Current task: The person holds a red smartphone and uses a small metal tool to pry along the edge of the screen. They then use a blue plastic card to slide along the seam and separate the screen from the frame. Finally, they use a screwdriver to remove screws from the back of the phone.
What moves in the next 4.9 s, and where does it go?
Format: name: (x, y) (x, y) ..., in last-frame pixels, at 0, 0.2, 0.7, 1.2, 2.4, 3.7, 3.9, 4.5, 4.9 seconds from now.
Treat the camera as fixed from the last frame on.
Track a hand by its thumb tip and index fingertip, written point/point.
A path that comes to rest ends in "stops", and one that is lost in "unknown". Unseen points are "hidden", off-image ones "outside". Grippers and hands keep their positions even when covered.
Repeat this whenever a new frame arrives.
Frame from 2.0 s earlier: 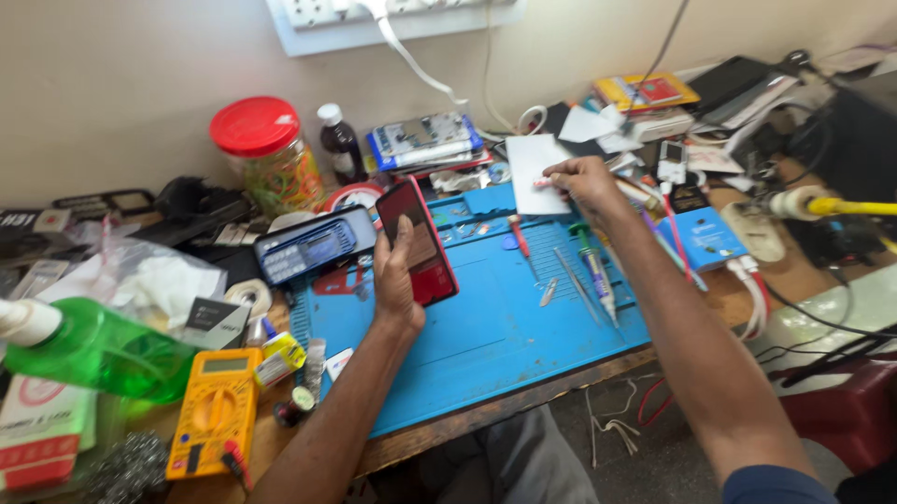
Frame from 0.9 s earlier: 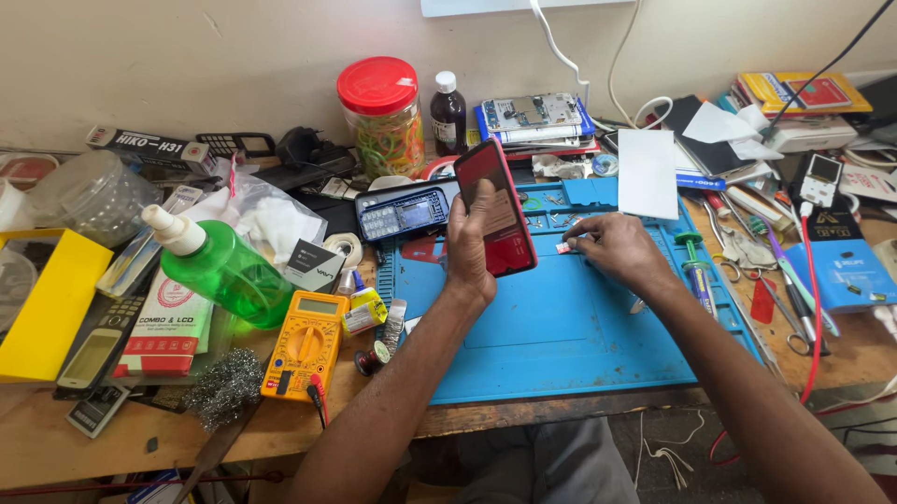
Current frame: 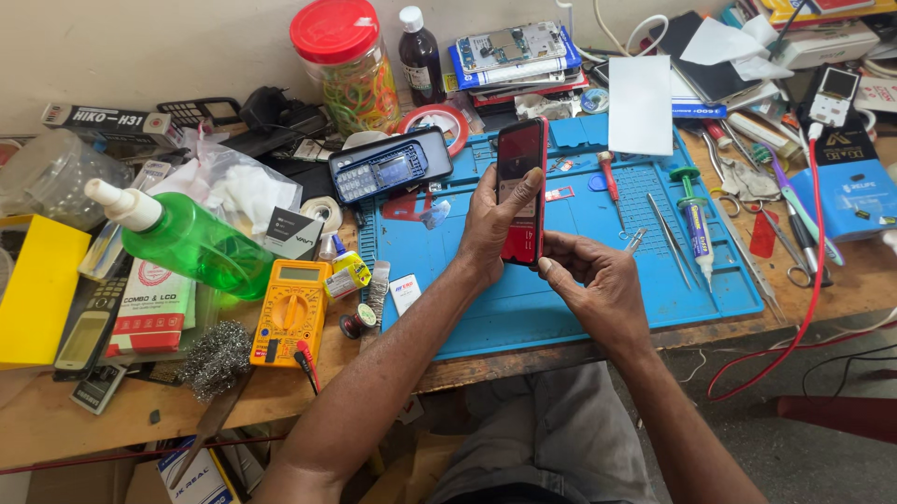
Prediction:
blue plastic pry pick: (597, 182) (597, 182) (597, 182) (597, 182) (597, 208) (587, 227) (588, 227) (584, 242) (575, 244)
left hand: (534, 179)/(529, 174) (537, 183)/(530, 175) (548, 190)/(538, 179) (545, 187)/(535, 179) (517, 171)/(524, 167) (522, 174)/(520, 169) (522, 174)/(518, 170) (532, 184)/(513, 166) (536, 187)/(511, 168)
right hand: (541, 263)/(539, 237) (541, 265)/(538, 235) (548, 244)/(543, 214) (542, 269)/(540, 223) (604, 215)/(602, 198) (597, 236)/(591, 215) (589, 240)/(592, 216) (584, 250)/(588, 239) (573, 252)/(579, 245)

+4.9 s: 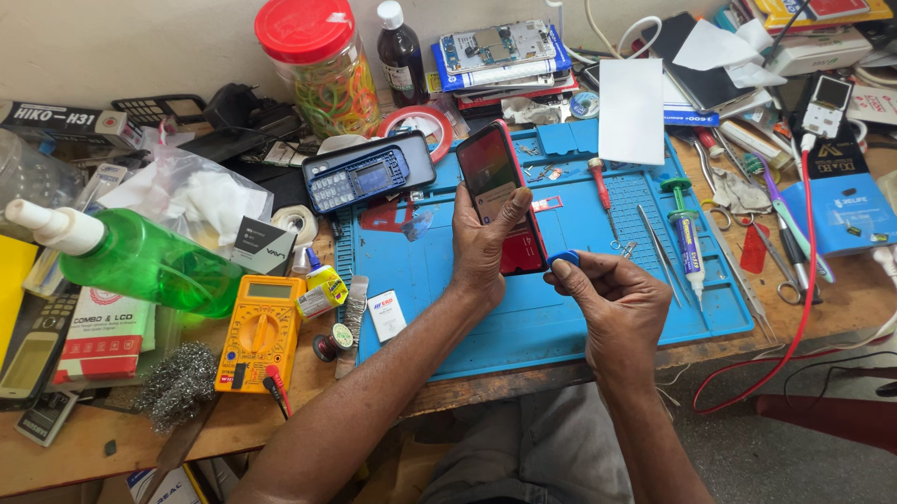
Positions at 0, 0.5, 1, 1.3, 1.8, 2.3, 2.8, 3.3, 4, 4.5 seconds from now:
red smartphone: (502, 197) (502, 200) (505, 206) (505, 206) (504, 207) (506, 206) (523, 216) (545, 226) (572, 246) (580, 254)
blue plastic pry pick: (563, 259) (566, 263) (567, 257) (567, 256) (563, 244) (567, 237) (567, 173) (608, 161) (642, 216) (647, 229)
left hand: (523, 198)/(498, 176) (533, 204)/(498, 182) (539, 210)/(501, 189) (543, 211)/(502, 190) (525, 205)/(498, 188) (525, 203)/(499, 186) (550, 211)/(519, 188) (574, 228)/(539, 208) (588, 253)/(587, 214) (608, 255)/(612, 233)
right hand: (561, 267)/(567, 258) (560, 270)/(567, 265) (560, 264)/(567, 258) (562, 261)/(568, 252) (558, 248)/(567, 242) (561, 240)/(567, 235) (561, 174)/(567, 173) (598, 167)/(606, 162) (635, 228)/(648, 216) (644, 240)/(656, 232)

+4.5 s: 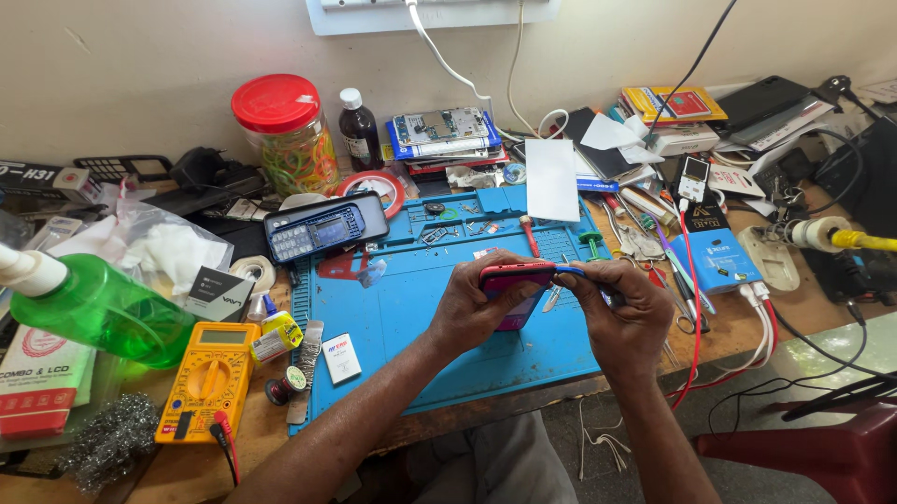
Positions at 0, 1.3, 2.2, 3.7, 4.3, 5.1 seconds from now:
red smartphone: (516, 293) (528, 289) (548, 285) (510, 302) (475, 296) (462, 289)
blue plastic pry pick: (568, 269) (536, 274) (599, 265) (523, 285) (494, 285) (445, 282)
left hand: (539, 292)/(540, 273) (553, 295)/(551, 272) (514, 302)/(514, 280) (481, 305)/(490, 291) (488, 304)/(485, 295) (484, 304)/(476, 273)
right hand: (566, 278)/(575, 271) (554, 285)/(542, 263) (596, 273)/(606, 263) (549, 290)/(539, 279) (514, 290)/(504, 281) (462, 285)/(451, 279)

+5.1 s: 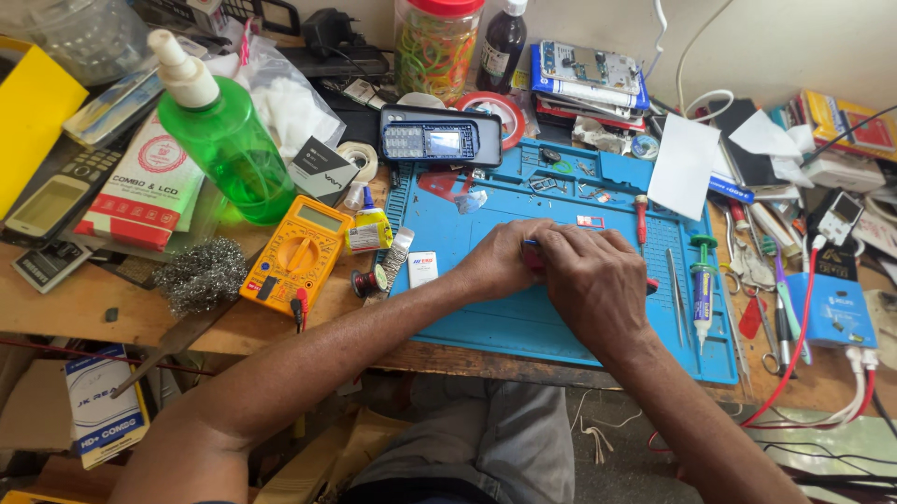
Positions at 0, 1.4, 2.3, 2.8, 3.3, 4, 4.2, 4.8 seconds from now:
red smartphone: (535, 255) (601, 270) (596, 269) (607, 272) (604, 263) (605, 259) (601, 259) (586, 233)
blue plastic pry pick: (531, 242) (652, 275) (645, 271) (654, 262) (651, 250) (644, 237) (629, 230) (665, 243)
left hand: (552, 277)/(556, 244) (624, 275)/(630, 254) (616, 274)/(617, 252) (631, 280)/(632, 252) (623, 269)/(635, 251) (631, 263)/(638, 244) (626, 262)/(634, 247) (594, 203)/(606, 201)
right hand: (547, 251)/(539, 241) (641, 276)/(648, 272) (633, 269)/(638, 271) (644, 267)/(657, 256) (660, 267)/(658, 242) (652, 257)/(654, 238) (648, 253)/(642, 228) (666, 253)/(669, 237)

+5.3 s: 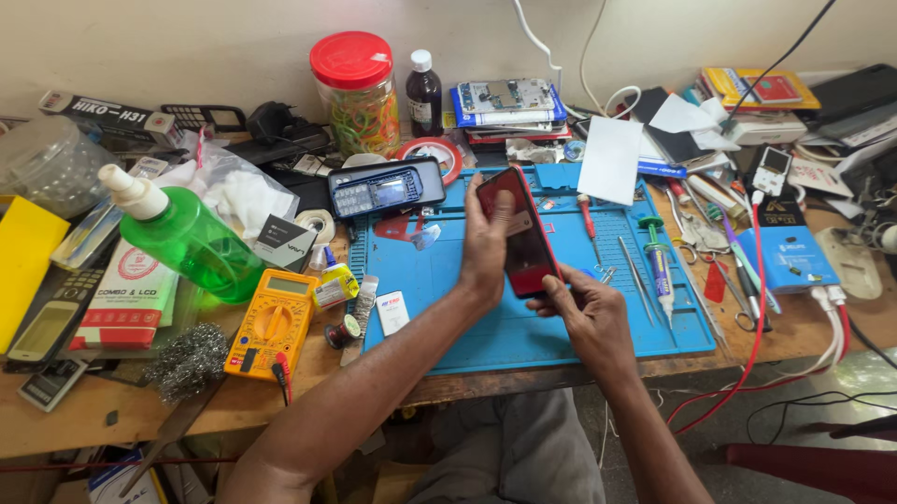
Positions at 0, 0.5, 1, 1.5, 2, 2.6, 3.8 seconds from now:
red smartphone: (520, 232) (513, 234) (507, 237) (534, 234) (534, 233) (543, 225) (510, 222)
red phone back cover: hidden (519, 228) (520, 230) (543, 228) (541, 227) (571, 218) (533, 216)
left hand: (498, 195)/(484, 173) (490, 212)/(529, 201) (482, 212)/(532, 206) (534, 226)/(526, 182) (537, 228)/(518, 181) (561, 268)/(544, 178) (508, 207)/(529, 199)
right hand: (543, 281)/(535, 271) (521, 290)/(535, 253) (519, 292)/(531, 255) (550, 288)/(556, 247) (550, 290)/(560, 250) (588, 213)/(586, 183) (530, 257)/(540, 218)

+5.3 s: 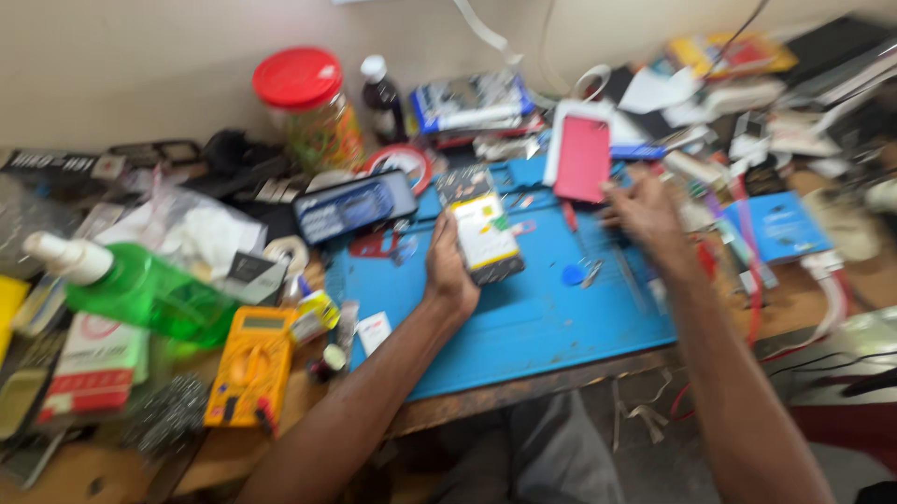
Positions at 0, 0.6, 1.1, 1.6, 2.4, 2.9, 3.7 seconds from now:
red smartphone: (481, 227) (563, 203) (626, 247) (632, 252) (623, 257) (623, 247) (580, 210)
white and blue JK Real packet: hidden hidden hidden hidden (618, 157) (614, 141) (473, 293)
left hand: (447, 212)/(464, 195) (362, 228)/(349, 165) (218, 247)/(204, 214) (545, 125)/(559, 118) (619, 142)/(629, 143) (641, 108)/(660, 110) (425, 296)/(437, 301)
right hand: (601, 185)/(615, 173) (588, 255)/(577, 209) (610, 262)/(611, 221) (645, 294)/(667, 256) (646, 298)/(664, 263) (645, 291)/(668, 256) (595, 290)/(630, 227)

